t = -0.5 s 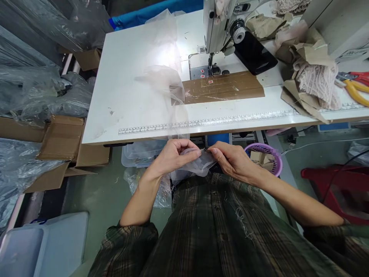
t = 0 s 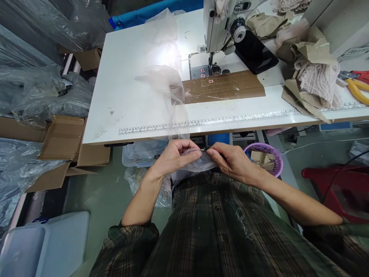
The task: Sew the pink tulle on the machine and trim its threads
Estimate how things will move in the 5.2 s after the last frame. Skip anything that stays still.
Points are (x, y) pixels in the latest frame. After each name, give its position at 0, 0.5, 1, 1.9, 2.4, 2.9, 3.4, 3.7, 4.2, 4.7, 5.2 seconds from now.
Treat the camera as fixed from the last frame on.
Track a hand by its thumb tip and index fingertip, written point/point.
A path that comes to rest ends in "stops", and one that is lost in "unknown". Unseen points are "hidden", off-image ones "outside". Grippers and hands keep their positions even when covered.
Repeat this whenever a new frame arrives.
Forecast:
blue and black thread snips: (209, 152) (208, 151) (215, 150) (219, 145) (206, 144) (203, 144) (206, 144) (220, 152) (221, 167) (194, 144) (187, 147)
left hand: (205, 155)/(198, 156) (205, 155)/(199, 156) (203, 153)/(198, 153) (202, 150)/(200, 152) (201, 148)/(199, 152) (202, 151)/(192, 157) (203, 153)/(195, 158) (184, 158)/(185, 153) (182, 148)/(187, 140) (188, 156)/(189, 151) (185, 154)/(187, 154)
right hand: (208, 153)/(213, 161) (207, 153)/(213, 163) (206, 155)/(208, 158) (207, 152)/(209, 155) (206, 145)/(206, 153) (202, 146)/(208, 155) (202, 148)/(204, 152) (207, 160)/(210, 161) (211, 174)/(214, 176) (195, 143)/(197, 154) (186, 146)/(194, 156)

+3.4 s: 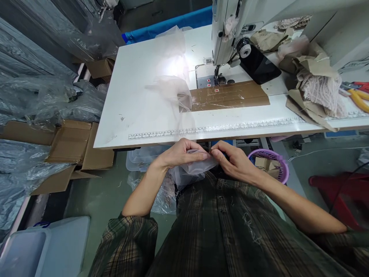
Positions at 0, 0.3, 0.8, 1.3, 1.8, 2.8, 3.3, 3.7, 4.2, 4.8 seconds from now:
blue and black thread snips: (213, 150) (228, 158) (228, 173) (201, 150) (195, 152) (201, 168) (200, 159) (195, 181) (204, 160) (206, 157)
stack of pink tulle pieces: hidden hidden hidden hidden hidden (183, 177) (191, 170) stops
left hand: (212, 158)/(203, 164) (193, 163)/(194, 158) (189, 153)/(194, 146) (195, 161)/(196, 157) (193, 159)/(195, 159) (183, 169)/(186, 168) (187, 165)/(184, 158) (185, 175)/(184, 168) (176, 175)/(178, 169) (180, 177)/(181, 173)
right hand: (210, 154)/(211, 157) (215, 165)/(218, 167) (218, 180)/(222, 181) (202, 149)/(203, 160) (194, 151)/(201, 161) (192, 175)/(197, 176) (195, 161)/(194, 161) (196, 183)/(191, 181) (198, 161)/(199, 164) (196, 160)/(202, 162)

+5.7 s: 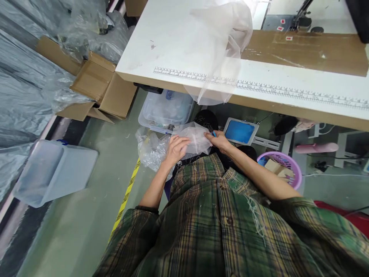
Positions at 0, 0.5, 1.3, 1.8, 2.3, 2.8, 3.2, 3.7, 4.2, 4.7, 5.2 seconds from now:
blue and black thread snips: (205, 122) (214, 134) hidden hidden hidden hidden hidden (237, 131) (234, 120) (219, 157) (216, 139)
long chain of pink tulle: (226, 37) (226, 37) (226, 37) (226, 37) (226, 37) (226, 37) (226, 37) (217, 47) (213, 63) (208, 68) (207, 64)
stack of pink tulle pieces: (194, 138) (195, 142) (237, 137) (289, 142) (278, 147) (200, 132) (204, 137) (210, 137) stops
left hand: (185, 144)/(190, 143) (187, 160)/(179, 157) (175, 151)/(173, 150) (213, 148)/(216, 140) (201, 126)/(197, 123) (184, 123)/(189, 130) (184, 121)/(182, 117) (199, 112)/(200, 109) (213, 143)/(203, 154) (207, 143)/(215, 136) (207, 145)/(207, 144)

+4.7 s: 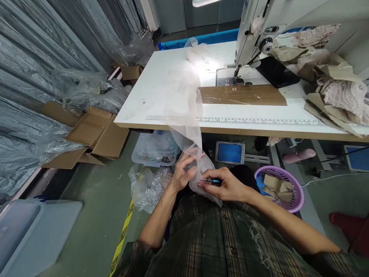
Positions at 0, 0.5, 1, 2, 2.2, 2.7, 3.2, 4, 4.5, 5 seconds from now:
blue and black thread snips: (211, 181) (205, 165) (200, 167) (213, 156) (219, 148) (212, 163) (214, 192) (200, 161) (199, 163) (213, 170)
long chain of pink tulle: (187, 112) (187, 108) (186, 97) (186, 97) (186, 97) (188, 105) (195, 115) (195, 110) (194, 103) (196, 100)
stack of pink tulle pieces: (200, 163) (200, 163) (200, 163) (196, 161) (197, 162) (188, 159) stops
left hand: (197, 170)/(204, 162) (199, 172)/(199, 171) (196, 169)/(197, 171) (200, 165)/(201, 158) (200, 169)/(200, 162) (175, 155)/(174, 148) (198, 168)/(206, 169) (195, 166)/(198, 168) (196, 167)/(198, 170) (192, 173)/(194, 166)
right hand: (201, 187)/(201, 189) (208, 162)/(209, 177) (200, 164)/(203, 174) (207, 156)/(209, 159) (212, 146)/(211, 144) (200, 167)/(205, 167) (206, 202)/(215, 203) (198, 159)/(201, 170) (198, 162)/(203, 171) (204, 173)/(210, 180)

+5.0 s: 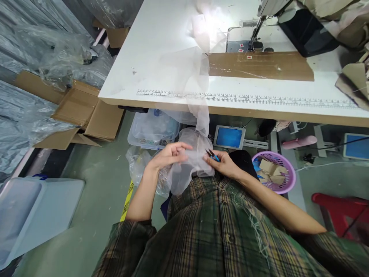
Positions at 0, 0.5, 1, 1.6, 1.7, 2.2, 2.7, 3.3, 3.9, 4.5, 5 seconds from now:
blue and black thread snips: (213, 155) (221, 141) (213, 125) (215, 144) (215, 143) (216, 142) (209, 178) (201, 149) (196, 149) (202, 145) (213, 146)
long chain of pink tulle: (199, 73) (199, 73) (195, 74) (202, 71) (204, 72) (204, 72) (201, 75) (204, 70) (206, 61) stops
stack of pink tulle pieces: (195, 146) (195, 150) (191, 143) (191, 143) (191, 143) (191, 143) (191, 143) (191, 143) (191, 143) (191, 143) (192, 153)
left hand: (190, 158)/(192, 150) (193, 145)/(193, 139) (207, 142)/(206, 147) (208, 165)/(205, 170) (209, 164)/(204, 170) (212, 167)/(206, 169) (200, 157)/(199, 157) (194, 152)/(195, 153) (192, 152)/(192, 157) (192, 153)/(190, 159) (187, 137)/(187, 134)
right hand: (204, 158)/(208, 165) (213, 139)/(213, 137) (199, 126)/(206, 123) (206, 143)/(210, 153) (206, 143)/(210, 153) (205, 144)/(211, 153) (203, 184)/(198, 185) (202, 143)/(203, 159) (197, 146)/(197, 158) (195, 152)/(193, 151) (203, 148)/(206, 154)

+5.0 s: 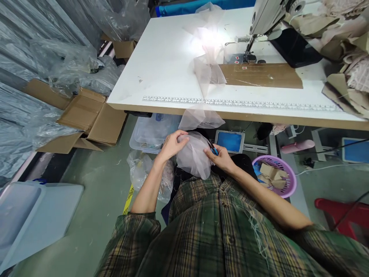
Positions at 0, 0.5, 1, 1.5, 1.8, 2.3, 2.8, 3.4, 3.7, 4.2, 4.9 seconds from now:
blue and black thread snips: (213, 148) (231, 132) (215, 165) (217, 184) (200, 151) (196, 151) (195, 154) (213, 158) (215, 152) (222, 130) (217, 198)
long chain of pink tulle: (206, 71) (206, 71) (207, 78) (199, 86) (198, 85) (199, 76) (199, 76) (199, 76) (199, 76) (200, 75) (203, 73)
left hand: (189, 140)/(189, 137) (202, 160)/(202, 147) (187, 142)/(187, 132) (196, 157)/(193, 159) (192, 156)/(193, 156) (190, 155)/(192, 158) (192, 158)/(191, 162) (193, 151)/(193, 146) (194, 146)/(195, 139) (191, 145)/(193, 142) (189, 139)/(192, 133)
right hand: (204, 150)/(207, 156) (219, 130)/(225, 122) (201, 167)/(201, 169) (207, 192)/(205, 193) (204, 149)/(199, 160) (195, 149)/(195, 159) (192, 153)/(199, 162) (204, 161)/(207, 164) (207, 152)/(210, 153) (211, 129)/(212, 125) (207, 210)/(214, 211)

